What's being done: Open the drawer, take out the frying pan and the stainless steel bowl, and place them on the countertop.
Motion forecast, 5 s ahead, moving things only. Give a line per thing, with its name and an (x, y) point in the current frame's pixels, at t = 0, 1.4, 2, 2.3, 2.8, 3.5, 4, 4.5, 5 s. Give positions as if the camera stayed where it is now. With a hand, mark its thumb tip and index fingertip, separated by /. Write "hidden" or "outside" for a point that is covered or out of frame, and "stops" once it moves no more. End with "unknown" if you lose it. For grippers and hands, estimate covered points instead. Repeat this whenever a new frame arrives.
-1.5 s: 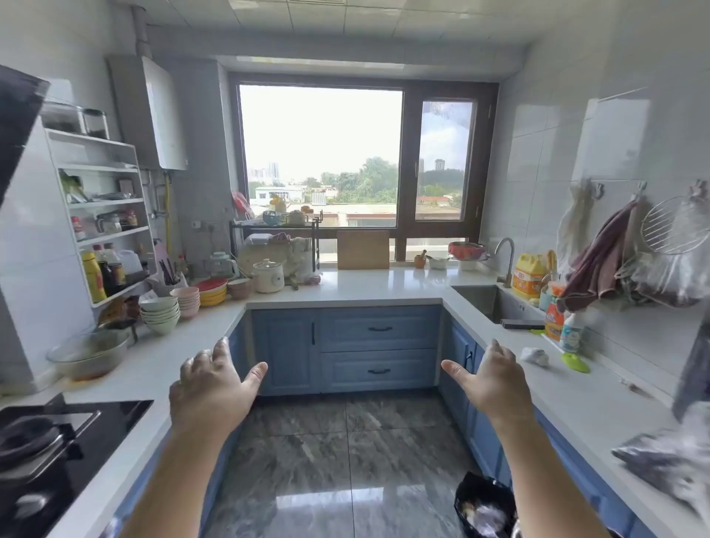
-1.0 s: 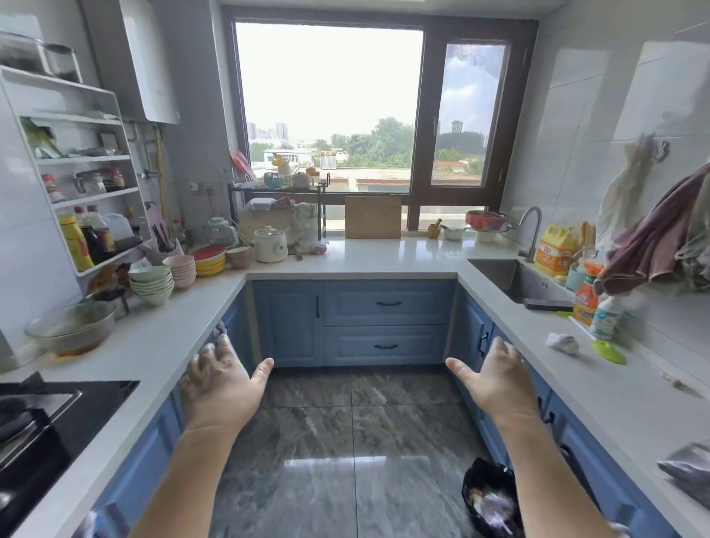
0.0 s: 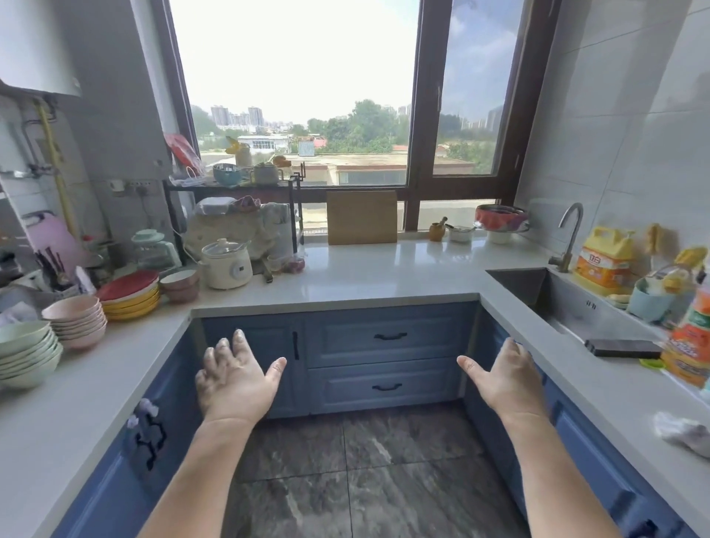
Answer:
blue drawer with wire rack: (390, 337) (390, 337) (390, 337) (390, 337) (392, 340) (398, 352) (450, 351) stops
left hand: (280, 351)/(230, 326) (340, 279)/(319, 271) (340, 308)/(320, 303) (342, 311)/(320, 308) (347, 312)/(325, 313) (351, 324)/(328, 327) (357, 343)/(333, 358) (357, 350)/(330, 352) (355, 352)/(329, 355)
right hand: (459, 358)/(508, 349) (408, 292)/(426, 289) (386, 325)/(398, 326) (379, 338)/(388, 336) (380, 343)/(390, 341) (384, 354)/(395, 352) (431, 345)/(458, 343) (434, 346)/(462, 343) (440, 346)/(460, 338)

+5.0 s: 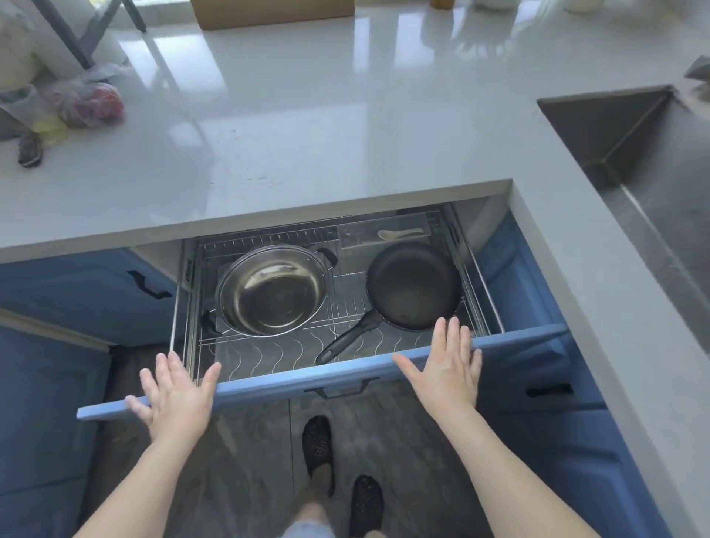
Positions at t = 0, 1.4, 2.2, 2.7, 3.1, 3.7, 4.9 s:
black frying pan: (414, 285) (408, 304) (403, 307) (394, 299) (405, 301) (483, 234) (431, 168)
left hand: (214, 364)/(169, 359) (379, 309)/(371, 253) (378, 301)/(371, 252) (357, 287)/(369, 235) (365, 283)/(370, 229) (432, 207)/(453, 130) (425, 111)/(413, 79)
right hand: (398, 349)/(448, 315) (443, 327)/(466, 279) (431, 313)/(460, 272) (426, 301)/(456, 256) (448, 305)/(482, 252) (537, 244)/(606, 167) (472, 152)/(529, 106)

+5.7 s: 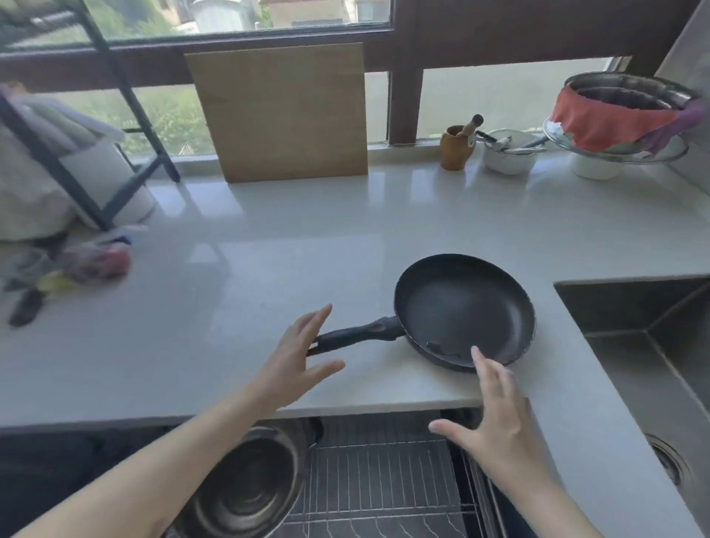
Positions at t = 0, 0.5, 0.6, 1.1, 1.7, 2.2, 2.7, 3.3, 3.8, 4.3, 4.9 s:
stainless steel bowl with black handles: (244, 483) (244, 483) (244, 483) (244, 483) (256, 496) (284, 519) outside (144, 422) (181, 338) (181, 323) (181, 323)
left hand: (345, 359)/(332, 304) outside/(183, 473) outside/(171, 473) outside/(158, 470) outside/(193, 473) outside/(216, 469) outside (3, 512)/(41, 388) (79, 387)/(108, 309) (17, 427)/(24, 341) outside
right hand: (430, 427)/(470, 347) (310, 537)/(334, 440) (306, 534)/(327, 440) (303, 481)/(300, 405) (303, 519)/(320, 421) outside/(368, 445) outside/(376, 510) (187, 483)/(246, 354) (210, 374)/(252, 288) (204, 437)/(239, 337) outside

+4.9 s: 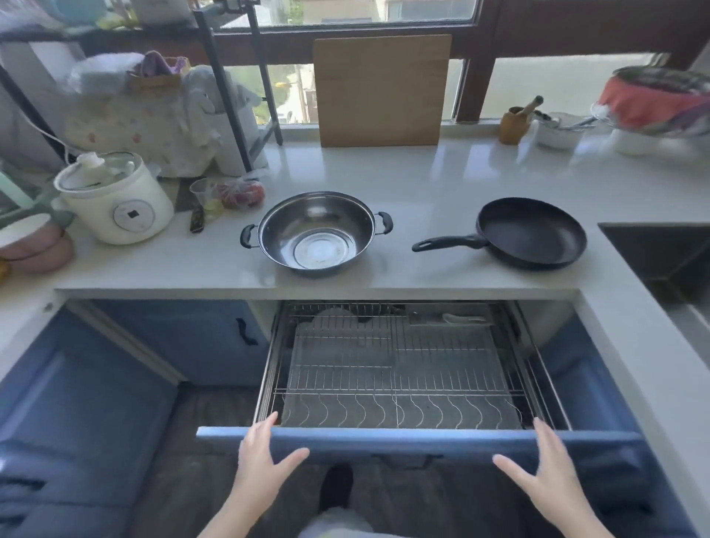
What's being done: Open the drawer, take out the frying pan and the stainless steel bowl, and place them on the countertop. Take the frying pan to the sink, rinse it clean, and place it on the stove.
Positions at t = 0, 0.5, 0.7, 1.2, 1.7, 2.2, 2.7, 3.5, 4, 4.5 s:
blue drawer with wire rack: (408, 447) (406, 441) (405, 435) (404, 394) (402, 350) (397, 341) (442, 339) (442, 339) hidden hidden
black frying pan: (531, 233) (531, 233) (531, 233) (531, 233) (531, 233) (531, 233) (531, 233) (527, 234) (534, 232) outside
left hand: (308, 452)/(276, 416) (303, 444)/(251, 446) (305, 432)/(251, 438) (302, 373)/(259, 378) (306, 316)/(272, 321) (307, 312)/(282, 312) (459, 289)/(451, 261) (499, 248)/(500, 209) (513, 234)/(524, 194) (688, 240)/outside
right hand: (493, 456)/(536, 423) (491, 453)/(544, 451) (484, 447)/(538, 443) (471, 392)/(517, 388) (450, 332)/(493, 322) (449, 318)/(492, 307) (543, 312)/(599, 313) (579, 259)/(596, 223) (582, 255)/(591, 213) outside

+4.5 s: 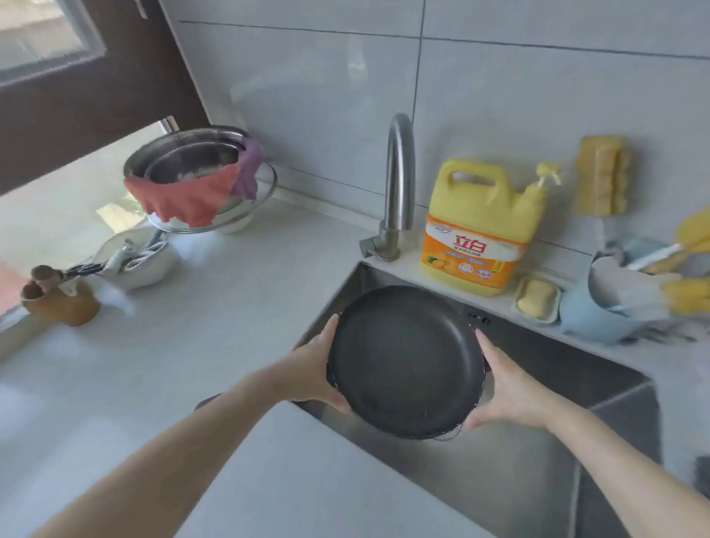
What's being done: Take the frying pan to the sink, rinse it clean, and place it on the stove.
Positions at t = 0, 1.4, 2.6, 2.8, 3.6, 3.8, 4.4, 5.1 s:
black frying pan: (407, 362) (427, 395) (426, 395) (426, 396) (430, 394) (438, 390) (436, 366) (427, 326)
left hand: (358, 409)/(352, 311) (388, 419)/(382, 354) (373, 256)/(370, 258) (384, 364)/(371, 330) (384, 404)/(385, 349) (385, 395)/(395, 337) (370, 369)/(394, 315) (367, 365)/(370, 288)
right hand: (458, 430)/(475, 324) (455, 438)/(488, 374) (457, 434)/(484, 374) (458, 437)/(483, 374) (470, 441)/(481, 373) (478, 448)/(493, 376) (483, 431)/(502, 350) (485, 377)/(492, 275)

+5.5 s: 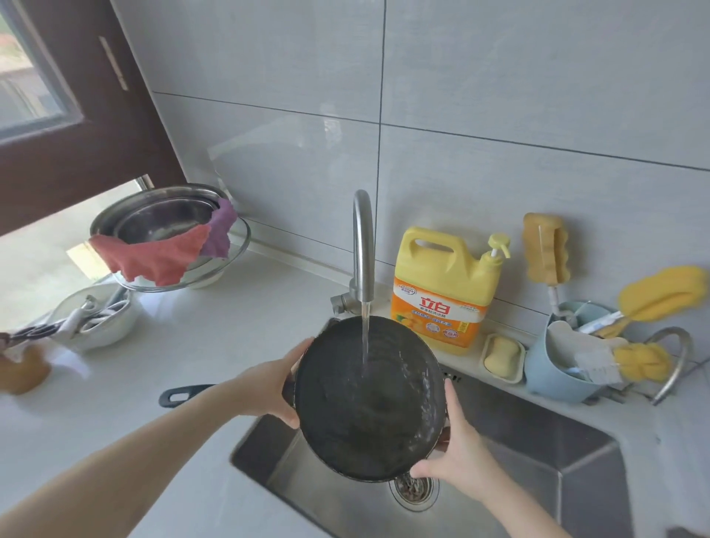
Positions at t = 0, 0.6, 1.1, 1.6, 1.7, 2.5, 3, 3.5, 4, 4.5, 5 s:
black frying pan: (371, 398) (416, 390) (403, 383) (399, 423) (393, 437) (408, 386) (397, 406) (447, 359) (517, 302) (463, 376) (383, 418)
left hand: (299, 423)/(317, 337) (362, 431)/(336, 356) (351, 419)/(324, 365) (331, 455)/(344, 372) (320, 455)/(346, 386) (344, 441)/(348, 349) (332, 435)/(349, 344) (381, 399)/(356, 332) (392, 337)/(363, 291) (398, 419)/(382, 325) (304, 429)/(346, 364)
right hand: (406, 478)/(447, 376) (460, 451)/(507, 374) (450, 452)/(481, 362) (455, 483)/(457, 382) (453, 496)/(447, 404) (468, 451)/(474, 345) (438, 487)/(472, 390) (497, 417)/(544, 346) (570, 356)/(676, 316) (511, 454)/(557, 356) (446, 488)/(440, 397)

